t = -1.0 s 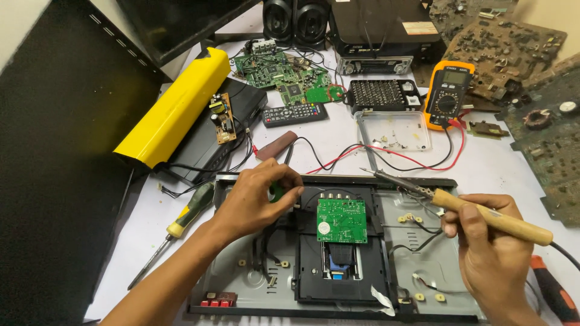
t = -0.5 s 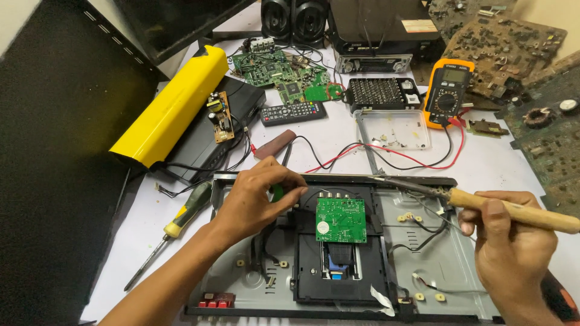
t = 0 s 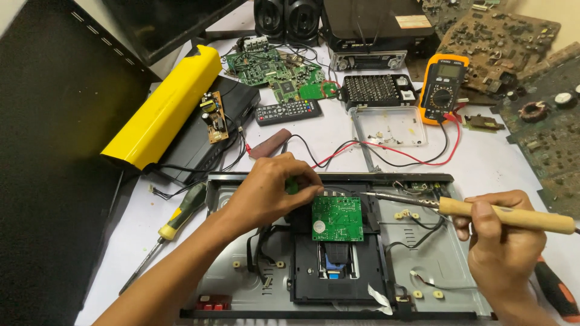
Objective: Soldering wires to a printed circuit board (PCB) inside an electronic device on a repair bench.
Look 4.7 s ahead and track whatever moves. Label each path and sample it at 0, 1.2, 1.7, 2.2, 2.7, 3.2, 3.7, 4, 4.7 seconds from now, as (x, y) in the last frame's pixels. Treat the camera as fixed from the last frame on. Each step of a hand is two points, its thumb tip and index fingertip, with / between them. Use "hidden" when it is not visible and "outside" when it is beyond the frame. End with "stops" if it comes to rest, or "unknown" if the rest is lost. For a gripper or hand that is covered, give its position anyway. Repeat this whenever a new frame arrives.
wooden-handled soldering iron: (466, 209) (450, 217) (450, 218) (450, 222) (449, 223) (448, 223) (447, 225) (447, 226) (448, 218)
green spool of solder wire: (292, 185) (303, 197) (305, 201) (307, 204) stops
left hand: (321, 192)/(318, 190) (327, 201)/(327, 198) (329, 202)/(327, 202) stops
right hand: (482, 200)/(480, 211) (461, 208)/(462, 212) (460, 211)/(461, 211) (457, 218)/(462, 215) (455, 221)/(461, 216) (454, 220)/(459, 217) (455, 220)/(460, 218) (456, 222)/(462, 219) (460, 216)/(455, 214)

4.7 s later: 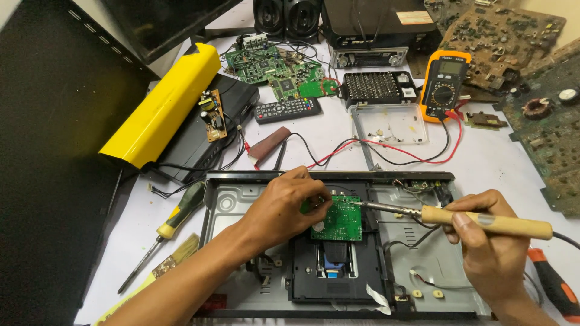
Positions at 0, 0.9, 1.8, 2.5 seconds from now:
right hand: (461, 215)/(455, 213) (460, 221)/(454, 218) (459, 234)/(452, 218) (460, 236)/(451, 221)

